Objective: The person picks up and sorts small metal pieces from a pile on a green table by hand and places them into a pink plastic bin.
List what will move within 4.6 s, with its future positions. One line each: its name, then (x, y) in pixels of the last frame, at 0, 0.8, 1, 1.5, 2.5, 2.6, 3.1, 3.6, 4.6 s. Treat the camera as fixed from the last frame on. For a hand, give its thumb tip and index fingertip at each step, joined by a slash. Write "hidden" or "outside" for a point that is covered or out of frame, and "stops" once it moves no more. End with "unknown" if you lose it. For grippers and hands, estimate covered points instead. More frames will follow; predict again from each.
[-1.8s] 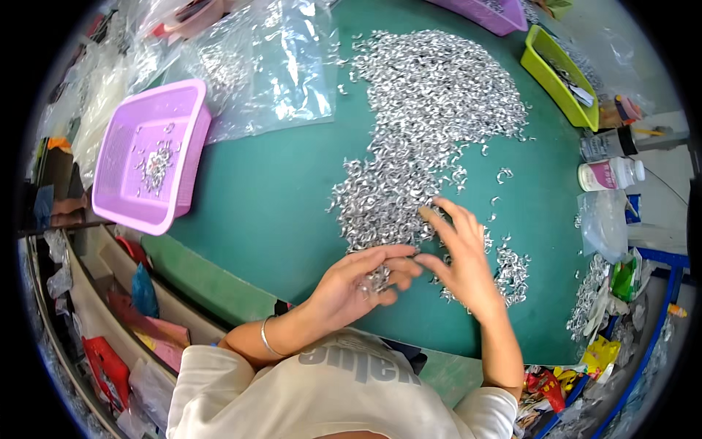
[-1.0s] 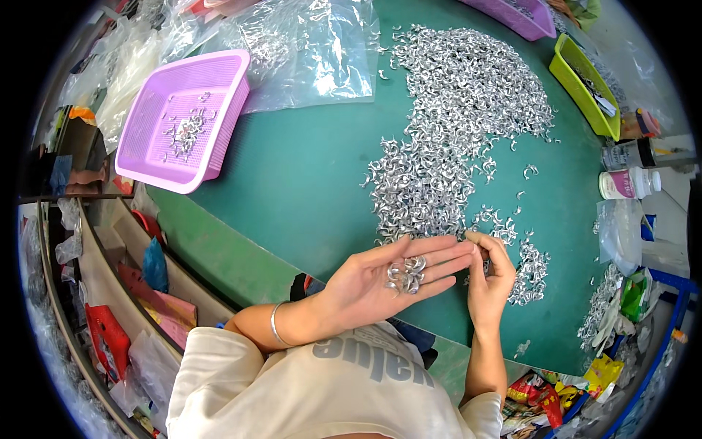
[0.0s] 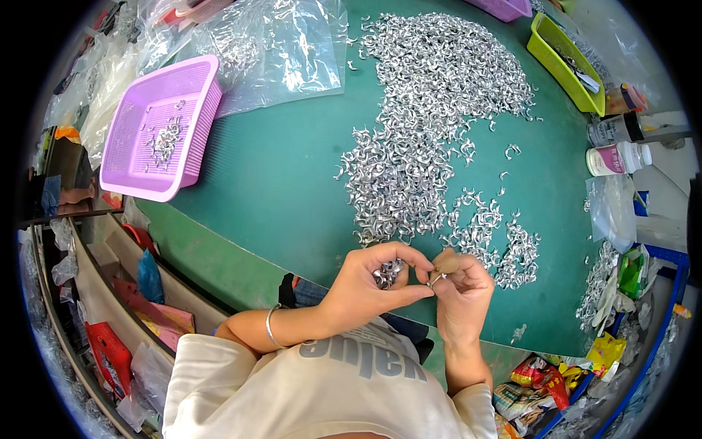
handful of small silver metal pieces: (387, 273) (379, 271) (377, 272) (377, 278) (379, 270) (379, 271) (380, 278) (392, 252) (390, 267)
small curved metal piece: hidden hidden hidden hidden hidden hidden hidden (439, 243) (434, 268)
left hand: (421, 289)/(427, 271) (417, 281)/(419, 274) (416, 281)/(418, 272) (417, 287)/(419, 278) (393, 233)/(422, 248) (393, 234)/(425, 253) (396, 244)/(424, 254) (425, 262)/(431, 241) (422, 273)/(426, 273)
right hand: (424, 284)/(437, 271) (425, 286)/(432, 272) (424, 284)/(433, 271) (428, 286)/(426, 282) (443, 256)/(446, 247) (448, 252)/(450, 240) (443, 232)/(448, 225) (445, 260)/(442, 245) (428, 279)/(441, 266)

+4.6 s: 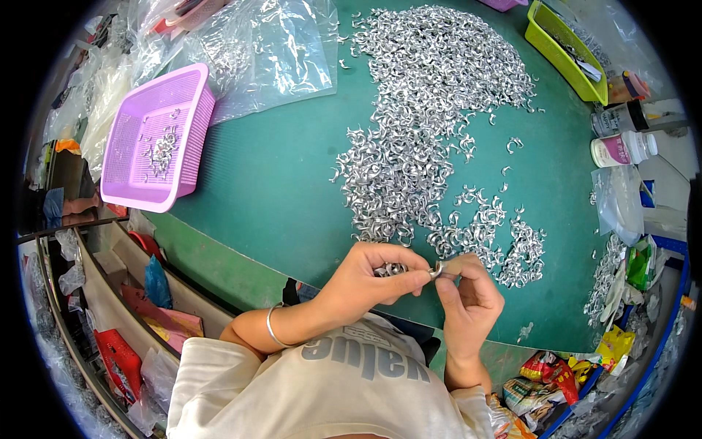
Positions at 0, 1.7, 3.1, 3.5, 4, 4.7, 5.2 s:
handful of small silver metal pieces: (389, 270) (391, 254) (393, 266) (385, 270) (384, 273) (383, 277) (379, 279)
small curved metal piece: hidden (429, 258) (435, 273) (433, 274) (430, 279) (430, 283) (430, 289)
left hand: (422, 276)/(427, 276) (421, 255)/(429, 238) (418, 274)/(429, 268) (419, 281)/(425, 271) (419, 286)/(425, 277) stops
right hand: (430, 282)/(443, 268) (437, 262)/(440, 256) (429, 278)/(438, 262) (427, 280)/(431, 261) (426, 283)/(430, 265) (422, 293)/(428, 277) (420, 294)/(436, 283)

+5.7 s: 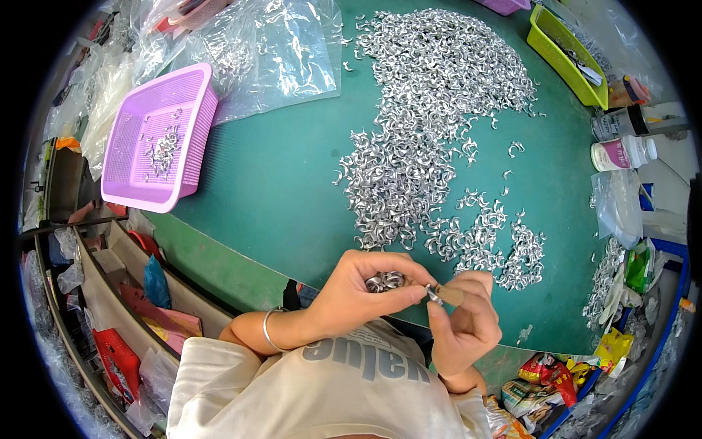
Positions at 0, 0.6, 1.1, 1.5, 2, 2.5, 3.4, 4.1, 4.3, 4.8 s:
handful of small silver metal pieces: (385, 282) (385, 280) (383, 276) (384, 280) (381, 284) (389, 272) (401, 253) (383, 284) (382, 285) (398, 271)
small curved metal piece: (433, 295) (429, 295) (426, 284) (429, 287) (403, 278) hidden hidden hidden hidden hidden
small curved metal piece: hidden hidden hidden hidden hidden hidden (442, 252) (440, 277) stops
left hand: (420, 292)/(429, 283) (418, 288)/(423, 290) (415, 285)/(421, 282) (417, 293)/(420, 286) (396, 263)/(402, 269) (399, 243)/(407, 262) (434, 260)/(439, 250) (427, 287)/(436, 273) (426, 288)/(435, 275) (424, 275)/(429, 278)
right hand: (422, 301)/(439, 290) (425, 301)/(428, 285) (419, 292)/(429, 282) (424, 295)/(430, 284) (457, 240)/(463, 226) (441, 239)/(453, 221) (439, 264)/(443, 252) (438, 277)/(438, 267) (438, 278)/(439, 270) (430, 283)/(442, 275)

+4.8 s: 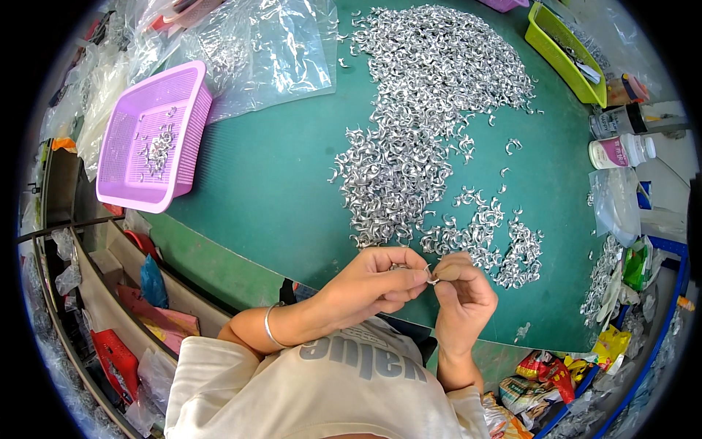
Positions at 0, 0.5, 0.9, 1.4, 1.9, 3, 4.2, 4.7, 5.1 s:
handful of small silver metal pieces: (395, 270) (383, 285) (377, 256) (129, 170) (327, 252) (373, 275) (377, 268) (378, 253) (383, 265)
small curved metal piece: (431, 277) (396, 268) hidden hidden hidden hidden hidden hidden hidden
left hand: (421, 274)/(426, 277) (395, 270)/(404, 279) (413, 262)/(417, 245) (146, 147)/(140, 146) (356, 242)/(354, 231) (414, 278)/(416, 265) (383, 269)/(395, 272) (408, 254)/(414, 252) (415, 277)/(419, 270)
right hand: (427, 282)/(439, 274) (441, 222)/(445, 213) (431, 250)/(435, 246) (459, 228)/(461, 214) (465, 233)/(467, 221) (425, 276)/(433, 265) (427, 240)/(437, 228) (426, 267)/(430, 262) (425, 271)/(431, 264)

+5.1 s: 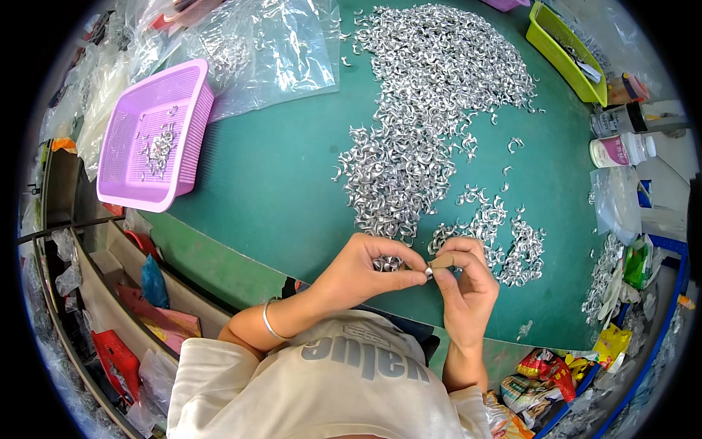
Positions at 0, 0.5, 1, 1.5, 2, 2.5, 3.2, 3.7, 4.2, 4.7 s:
handful of small silver metal pieces: (387, 263) (382, 268) (384, 272) (385, 274) (387, 272) (381, 275) (373, 278) (377, 275) (378, 283) (378, 286)
small curved metal piece: (429, 271) (428, 272) (431, 280) (433, 282) (405, 284) hidden hidden hidden hidden hidden
left hand: (420, 275)/(424, 269) (416, 279)/(420, 272) (418, 285)/(423, 278) (419, 281)/(424, 281) (404, 278)/(415, 281) (387, 262)/(392, 283) (411, 284)/(416, 268) (411, 280)/(417, 271) (411, 289)/(420, 274) (414, 294)/(421, 280)
right hand: (429, 269)/(435, 262) (426, 281)/(436, 270) (423, 287)/(440, 273) (422, 289)/(438, 274) (430, 280)/(439, 271) (424, 241)/(425, 232) (423, 282)/(433, 269) (418, 292)/(437, 274) (426, 290)/(442, 286) (428, 294)/(439, 291)

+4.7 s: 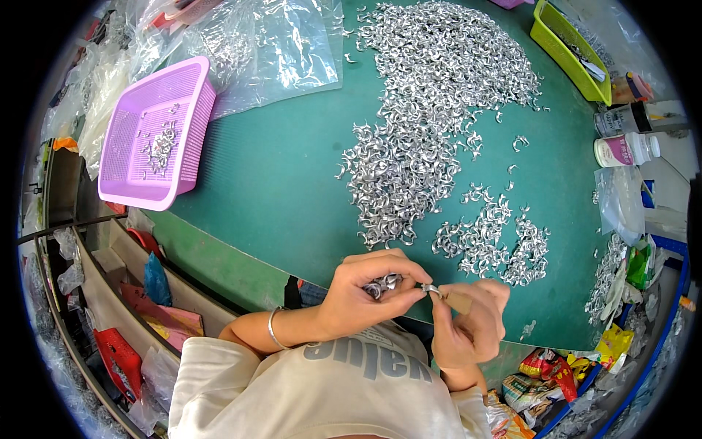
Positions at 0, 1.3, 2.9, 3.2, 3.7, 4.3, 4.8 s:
handful of small silver metal pieces: (382, 285) (381, 265) (382, 278) (370, 273) (359, 289) (361, 287) (373, 267)
small curved metal piece: hidden (420, 273) (418, 285) (397, 289) (399, 269) (393, 267) hidden
left hand: (418, 294)/(425, 279) (411, 270)/(417, 264) (411, 283)/(413, 286) (398, 277)/(404, 280) (390, 256)/(404, 268) (388, 257)/(408, 267) (390, 262)/(408, 266)
right hand: (432, 294)/(443, 291) (426, 278)/(427, 272) (410, 294)/(423, 286) (427, 262)/(435, 252) (408, 249)/(414, 234) (412, 254)/(413, 245) (431, 272)/(443, 251)

